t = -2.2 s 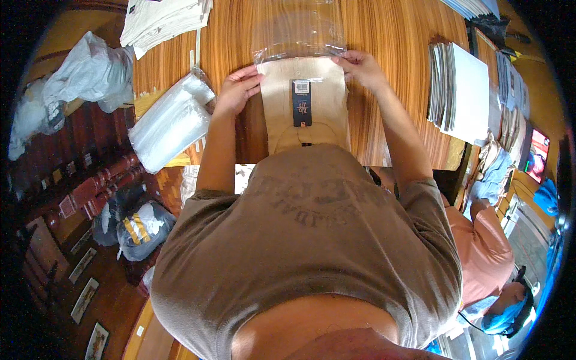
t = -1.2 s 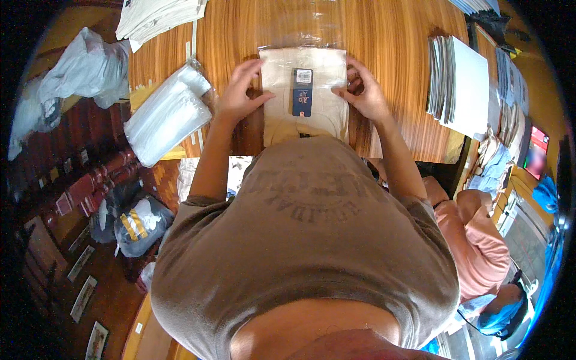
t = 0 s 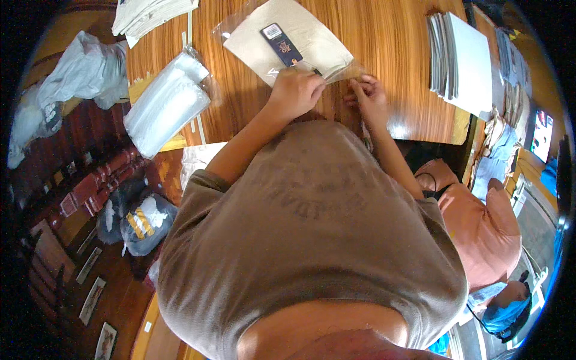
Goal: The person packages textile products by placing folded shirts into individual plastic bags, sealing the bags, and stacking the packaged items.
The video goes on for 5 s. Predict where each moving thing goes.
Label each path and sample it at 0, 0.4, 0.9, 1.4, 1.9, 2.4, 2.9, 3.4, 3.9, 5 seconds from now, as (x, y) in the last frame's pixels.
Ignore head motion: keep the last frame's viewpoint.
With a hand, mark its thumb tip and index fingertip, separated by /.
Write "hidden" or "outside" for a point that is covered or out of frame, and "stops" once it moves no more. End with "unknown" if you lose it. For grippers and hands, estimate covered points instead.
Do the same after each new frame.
folded cream shirt with navy tag: (287, 45) (279, 46) (311, 64) (328, 53) (294, 34) (296, 31) (303, 34) (305, 40) (315, 45) (321, 50)
clear plastic bag: (287, 45) (286, 49) (316, 70) (331, 51) (302, 46) (302, 42) (310, 43) (311, 49) (319, 53) (322, 58)
left hand: (324, 91)/(317, 85) (345, 113)/(346, 93) (312, 94)/(323, 79) (305, 38)/(286, 16) (323, 58)/(330, 40) (349, 77)/(354, 67) (354, 80)/(370, 74) (343, 86)/(362, 76) (347, 89)/(365, 79) (349, 94)/(367, 80)
right hand: (357, 76)/(351, 81) (315, 65)/(317, 70) (364, 108)/(370, 98) (356, 58)/(343, 54) (354, 89)/(360, 80) (369, 89)/(364, 81) (375, 110)/(369, 96) (349, 119)/(345, 111) (327, 123)/(324, 117) (343, 132)/(337, 123)

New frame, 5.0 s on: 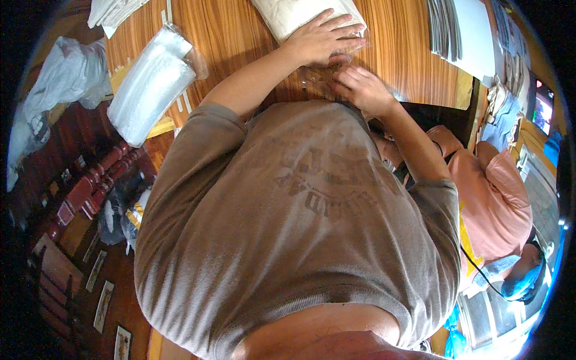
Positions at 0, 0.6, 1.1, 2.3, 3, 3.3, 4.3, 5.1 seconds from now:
folded cream shirt with navy tag: (311, 13) (311, 15) (312, 17) (313, 29) (309, 34) (306, 23) (302, 18) (307, 12)
clear plastic bag: (313, 20) (313, 20) (314, 22) (317, 39) (311, 45) (307, 27) (302, 20) (307, 12)
left hand: (345, 56)/(363, 41) (346, 56)/(362, 40) (350, 58)/(366, 39) (284, 107)/(297, 95) (280, 93)/(281, 85) (263, 27)/(271, 30) (262, 19)/(260, 23) (306, 25)/outside
right hand: (342, 94)/(335, 85) (327, 91)/(322, 82) (320, 89)/(321, 78) (364, 100)/(360, 73) (361, 96)/(361, 91) (355, 25)/(356, 23) (352, 19)/(351, 28) (299, 25)/outside

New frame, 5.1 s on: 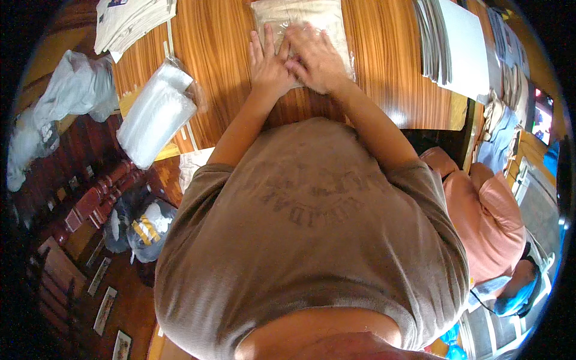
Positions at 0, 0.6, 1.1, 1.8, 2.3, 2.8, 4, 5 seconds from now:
folded cream shirt with navy tag: (301, 41) (308, 42) (312, 45) (312, 42) (310, 43) (309, 44) (307, 58) (252, 19)
clear plastic bag: (301, 41) (308, 42) (312, 45) (312, 43) (310, 43) (309, 43) (307, 58) (252, 19)
left hand: (299, 57)/(290, 30) (307, 51)/(295, 25) (309, 43)/(307, 22) (309, 43)/(307, 23) (305, 40)/(302, 19) (258, 32)/(252, 17) (301, 100)/(309, 69) (247, 47)/(241, 44)
right hand: (292, 59)/(295, 31) (308, 37)/(312, 14) (313, 38)/(320, 16) (312, 38)/(319, 17) (314, 34)/(321, 14) (361, 63)/(367, 54) (328, 67)/(327, 41) (287, 16)/(294, 5)

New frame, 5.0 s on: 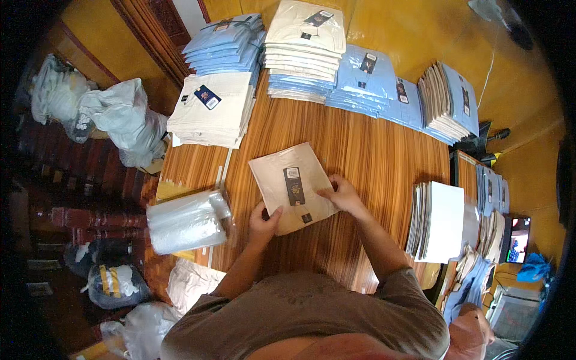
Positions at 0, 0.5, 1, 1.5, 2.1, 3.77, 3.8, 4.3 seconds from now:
folded cream shirt with navy tag: (293, 187) (309, 11) (304, 23) (308, 21) (308, 21) hidden hidden hidden
clear plastic bag: (293, 187) (309, 11) (304, 23) (308, 21) (308, 21) hidden hidden hidden
folded cream shirt with navy tag: (211, 103) (211, 103) (211, 103) (211, 103) (212, 106) (312, 222) stops
left hand: (281, 209)/(277, 202) (281, 13)/(272, 14) (281, 21)/(280, 22) (249, 74)/(239, 64) (190, 110)/(184, 111) (279, 222)/(277, 218) (279, 221)/(277, 217) (280, 215)/(278, 213)
right hand: (318, 192)/(325, 181) (334, 18)/(344, 18) (335, 22)/(336, 22) (382, 80)/(374, 77) (226, 95)/(235, 92) (318, 227)/(323, 217) (316, 228)/(321, 217) (332, 227)/(335, 221)

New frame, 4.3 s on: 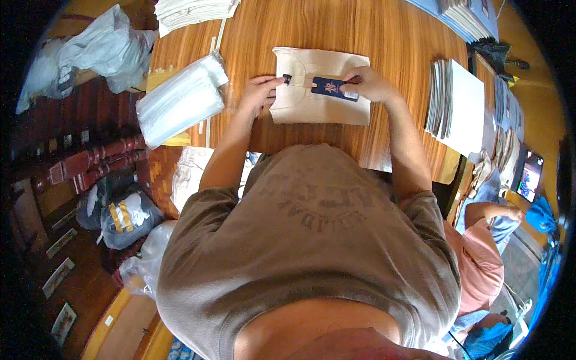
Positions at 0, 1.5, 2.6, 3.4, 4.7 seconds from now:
folded cream shirt with navy tag: (320, 86) (327, 98) (233, 136) stops
bundle of clear plastic bags: (181, 101) (181, 101) (203, 120) (201, 126) (209, 125)
left hand: (283, 79)/(280, 80) (210, 103)/(198, 99) (196, 96)/(194, 67) (199, 89)/(195, 60) (216, 81)/(219, 62)
right hand: (343, 88)/(346, 83) (306, 79)/(306, 76) (212, 104)/(203, 87) (200, 83)/(192, 74) (206, 75)/(197, 64)

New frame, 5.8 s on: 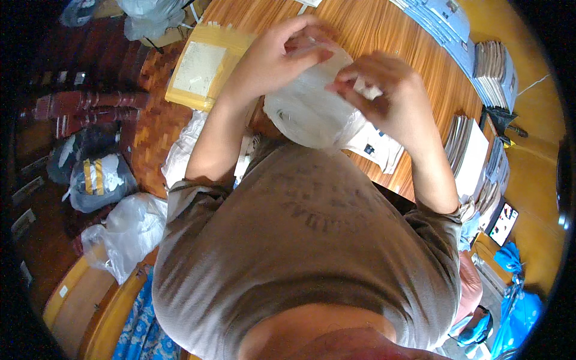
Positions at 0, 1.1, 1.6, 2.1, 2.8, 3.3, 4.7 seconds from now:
bundle of clear plastic bags: (311, 101) (309, 100) (312, 89) (336, 85) (321, 87) (314, 100) (325, 84)
clear plastic bag: hidden hidden hidden hidden hidden (362, 68) outside
left hand: (328, 53)/(336, 35) (304, 102)/(310, 75) (326, 94)/(321, 65) (326, 105)/(331, 85) (333, 76)/(337, 63) (352, 57)/(355, 47) unknown
right hand: (337, 91)/(343, 81) (329, 95)/(332, 84) (339, 74)/(340, 63) (356, 116)/(367, 88) (321, 104)/(339, 76) (312, 81)/(319, 74) (311, 90)/(314, 58)

